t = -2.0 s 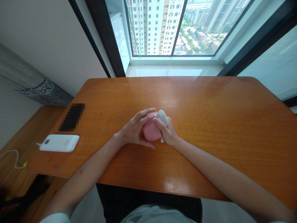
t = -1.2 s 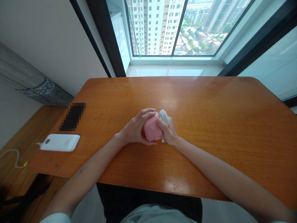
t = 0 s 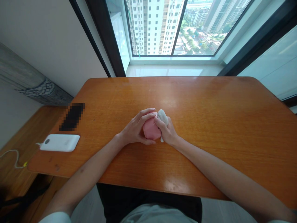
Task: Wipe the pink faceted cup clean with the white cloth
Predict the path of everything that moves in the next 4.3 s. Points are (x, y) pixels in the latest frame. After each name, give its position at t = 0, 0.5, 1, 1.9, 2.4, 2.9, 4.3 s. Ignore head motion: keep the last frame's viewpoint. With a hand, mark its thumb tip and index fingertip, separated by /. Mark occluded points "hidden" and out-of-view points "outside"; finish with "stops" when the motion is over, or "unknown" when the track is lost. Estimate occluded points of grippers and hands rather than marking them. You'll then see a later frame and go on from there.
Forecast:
left hand: (154, 148)/(155, 115) (154, 145)/(154, 114) (153, 146)/(154, 115) (154, 144)/(154, 115) (154, 143)/(153, 114) (151, 152)/(152, 112) (153, 134)/(154, 114)

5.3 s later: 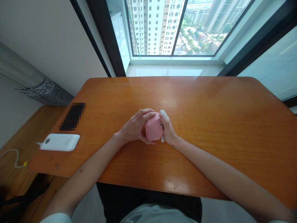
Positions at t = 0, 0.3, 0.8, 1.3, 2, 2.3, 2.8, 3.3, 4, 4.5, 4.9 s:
left hand: (155, 145)/(156, 115) (156, 139)/(154, 114) (151, 152)/(156, 116) (154, 147)/(156, 115) (152, 140)/(154, 112) (150, 153)/(154, 113) (154, 146)/(156, 115) (154, 140)/(153, 112) (154, 138)/(152, 111) (154, 140)/(153, 109) (154, 147)/(157, 115)
right hand: (159, 113)/(159, 123) (155, 116)/(157, 124) (154, 117)/(155, 124) (155, 115)/(158, 123) (153, 119)/(155, 128) (152, 120)/(156, 127) (155, 115)/(157, 124) (155, 115)/(155, 125) (156, 113)/(157, 123) (156, 113)/(157, 122) (155, 114)/(154, 122)

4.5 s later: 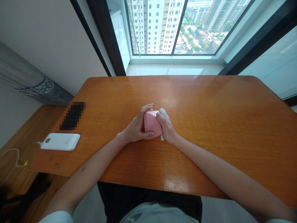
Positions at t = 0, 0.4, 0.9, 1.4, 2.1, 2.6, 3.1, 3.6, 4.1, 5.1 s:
left hand: (154, 139)/(153, 108) (155, 146)/(157, 114) (156, 139)/(158, 115) (157, 140)/(157, 114) (158, 142)/(157, 113) (159, 143)/(157, 111) (157, 134)/(153, 112) (156, 138)/(153, 109) (155, 146)/(157, 113) (157, 144)/(157, 113)
right hand: (156, 112)/(157, 122) (156, 113)/(155, 121) (156, 111)/(155, 119) (159, 109)/(157, 121) (159, 109)/(158, 120) (160, 109)/(160, 120) (157, 112)/(158, 121) (156, 112)/(158, 121) (156, 112)/(151, 118) (158, 112)/(158, 121)

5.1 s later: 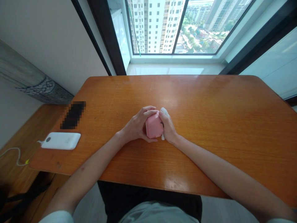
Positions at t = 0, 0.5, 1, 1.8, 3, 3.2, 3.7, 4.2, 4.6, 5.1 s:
left hand: (157, 143)/(157, 112) (155, 135)/(154, 111) (155, 138)/(154, 109) (157, 142)/(159, 113) (156, 136)/(154, 109) (157, 139)/(156, 112) (155, 146)/(159, 114) (156, 143)/(158, 113) (157, 139)/(156, 111) (153, 134)/(154, 111)
right hand: (158, 111)/(159, 120) (157, 113)/(158, 123) (156, 113)/(158, 124) (157, 112)/(157, 120) (156, 114)/(158, 124) (155, 115)/(158, 124) (155, 114)/(156, 122) (156, 112)/(158, 120) (156, 114)/(158, 122) (153, 117)/(156, 126)

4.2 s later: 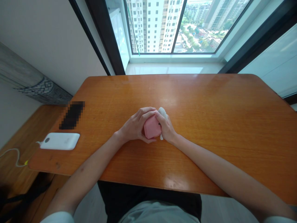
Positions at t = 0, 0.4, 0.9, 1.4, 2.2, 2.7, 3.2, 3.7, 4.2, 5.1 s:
pink faceted cup: (152, 126) (152, 124) (150, 124) (151, 126) (150, 125) (151, 122) (151, 110) (148, 110) (144, 113) (145, 112)
white cloth: (162, 114) (164, 114) (162, 117) (162, 116) (162, 118) (163, 117) (157, 119) (183, 101) (154, 112) (156, 111)
left hand: (155, 142)/(157, 112) (156, 139)/(155, 111) (152, 134)/(153, 110) (152, 148)/(156, 113) (151, 133)/(153, 112) (152, 128)/(149, 106) (151, 119)/(151, 105) (148, 116)/(144, 101) (149, 121)/(146, 103) (149, 120)/(146, 103)
right hand: (155, 112)/(157, 120) (155, 113)/(157, 121) (152, 116)/(155, 125) (152, 115)/(153, 120) (152, 119)/(155, 128) (154, 114)/(157, 127) (155, 112)/(154, 126) (185, 102)/(169, 102) (149, 122)/(148, 103) (152, 119)/(149, 104)

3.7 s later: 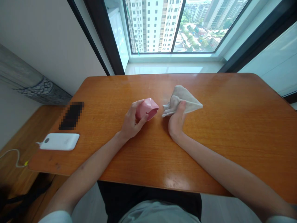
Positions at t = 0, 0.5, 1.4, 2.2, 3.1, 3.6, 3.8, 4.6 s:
white cloth: (182, 101) (153, 112) (155, 111) (165, 105) (166, 105) (165, 105) (160, 109) (164, 105)
right hand: (185, 102)/(169, 102) (149, 122)/(148, 103) (151, 119)/(148, 104) (161, 107)/(153, 107) (162, 106)/(154, 108) (162, 105)/(155, 111) (155, 113)/(151, 105) (162, 105)/(154, 108)

